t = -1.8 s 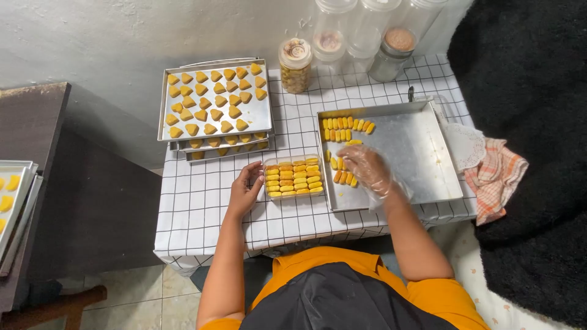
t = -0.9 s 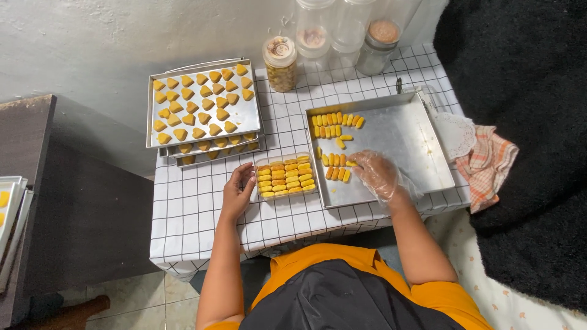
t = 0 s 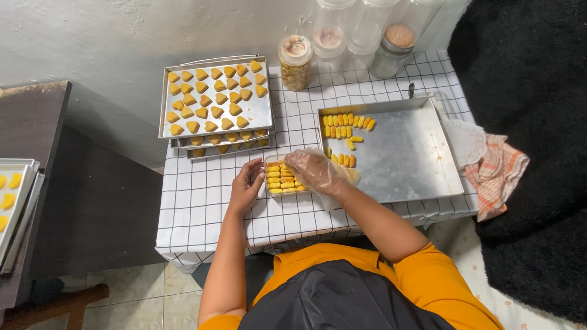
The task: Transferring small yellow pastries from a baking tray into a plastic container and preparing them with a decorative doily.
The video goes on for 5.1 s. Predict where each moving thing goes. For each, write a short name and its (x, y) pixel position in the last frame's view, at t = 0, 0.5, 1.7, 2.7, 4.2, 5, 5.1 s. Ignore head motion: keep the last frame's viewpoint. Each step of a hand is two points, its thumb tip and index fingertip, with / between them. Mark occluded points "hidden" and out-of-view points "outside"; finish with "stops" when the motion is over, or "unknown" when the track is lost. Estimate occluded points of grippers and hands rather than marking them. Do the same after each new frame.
small oblong yellow pastry: (352, 161) (352, 161) (352, 161) (329, 165) (312, 159) stops
small oblong yellow pastry: (355, 178) (355, 178) (355, 178) hidden hidden (354, 163) (355, 164)
right hand: (292, 171)/(293, 168) (289, 170)/(291, 172) (355, 181)/(345, 171) (333, 168)/(331, 162) (321, 154)/(318, 149) (353, 166)/(346, 157) (357, 169)/(349, 159)

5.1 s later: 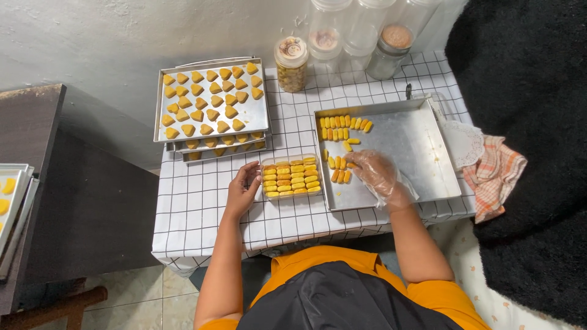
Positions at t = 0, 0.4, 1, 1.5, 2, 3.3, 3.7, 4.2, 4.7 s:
small oblong yellow pastry: (352, 165) (334, 159) hidden hidden hidden hidden hidden hidden hidden
small oblong golden pastry: (347, 177) (347, 177) hidden hidden hidden (345, 179) (295, 166) hidden hidden
right hand: (354, 170)/(347, 160) (335, 162)/(330, 158) (310, 167)/(311, 167) (306, 169)/(313, 174) (320, 159)/(316, 160) (348, 185)/(344, 178) (288, 166)/(290, 163) (273, 175)/(278, 178) (281, 161)/(287, 166)

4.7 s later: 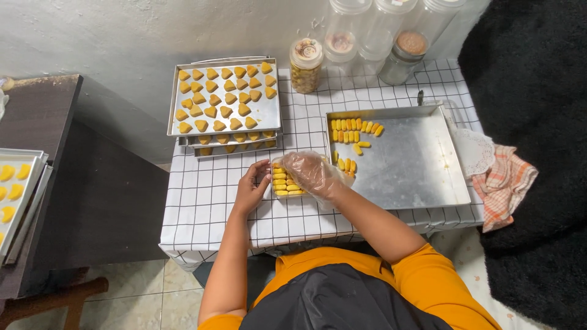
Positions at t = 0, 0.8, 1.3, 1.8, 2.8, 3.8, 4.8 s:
small oblong golden pastry: (350, 179) (350, 179) (350, 181) (352, 180) (292, 162) stops
right hand: (291, 161)/(297, 166) (350, 178)/(340, 171) (355, 185)/(350, 176) (355, 182)/(356, 180) (307, 162)/(311, 157) (319, 166)/(317, 161) (347, 182)/(343, 177)

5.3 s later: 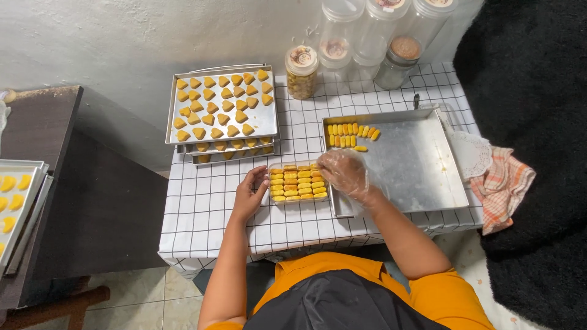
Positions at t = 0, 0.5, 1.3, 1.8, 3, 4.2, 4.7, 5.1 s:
small oblong golden pastry: (320, 166) (302, 167) (302, 168) (302, 168) (302, 168) hidden hidden hidden
small oblong yellow pastry: hidden hidden hidden hidden (339, 172) (289, 170) stops
right hand: (319, 168)/(322, 166) (302, 171)/(302, 170) (309, 169)/(306, 169) (312, 169)/(307, 169) (351, 175)/(339, 168) (289, 171)/(297, 175) (288, 176)/(295, 174) (289, 173)/(289, 170)

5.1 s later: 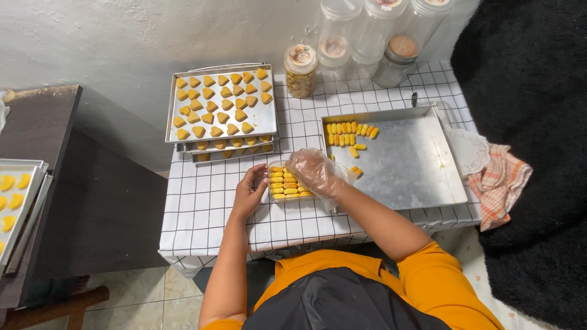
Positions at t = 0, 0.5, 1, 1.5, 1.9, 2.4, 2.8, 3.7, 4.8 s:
small oblong yellow pastry: (333, 160) (333, 160) (333, 160) (333, 160) (334, 160) (340, 160) (301, 166) stops
right hand: (289, 170)/(289, 168) (293, 165)/(289, 161) (354, 165)/(346, 155) (349, 170)/(340, 159) (336, 166)/(329, 156) (337, 168)/(331, 162) (308, 169)/(304, 166) (296, 170)/(296, 176) (357, 175)/(349, 168)

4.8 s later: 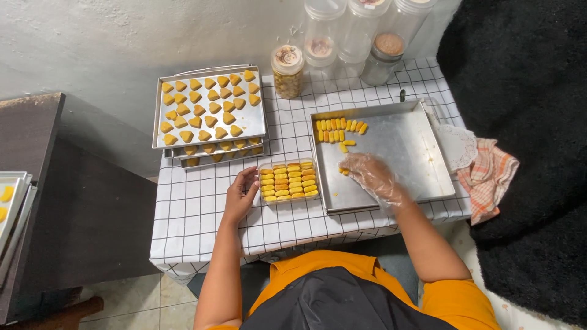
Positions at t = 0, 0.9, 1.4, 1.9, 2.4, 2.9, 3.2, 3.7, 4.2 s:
small oblong yellow pastry: (344, 169) (350, 164) (308, 163) stops
small oblong golden pastry: (346, 172) (346, 172) hidden hidden hidden hidden hidden (348, 173) (327, 173)
right hand: (348, 174)/(340, 167) (348, 171)/(347, 161) (308, 165)/(312, 159) (306, 166)/(308, 161) (308, 164)/(307, 162) (309, 164)/(306, 163) (325, 160)/(321, 160) (350, 177)/(347, 172) (327, 177)/(325, 170)

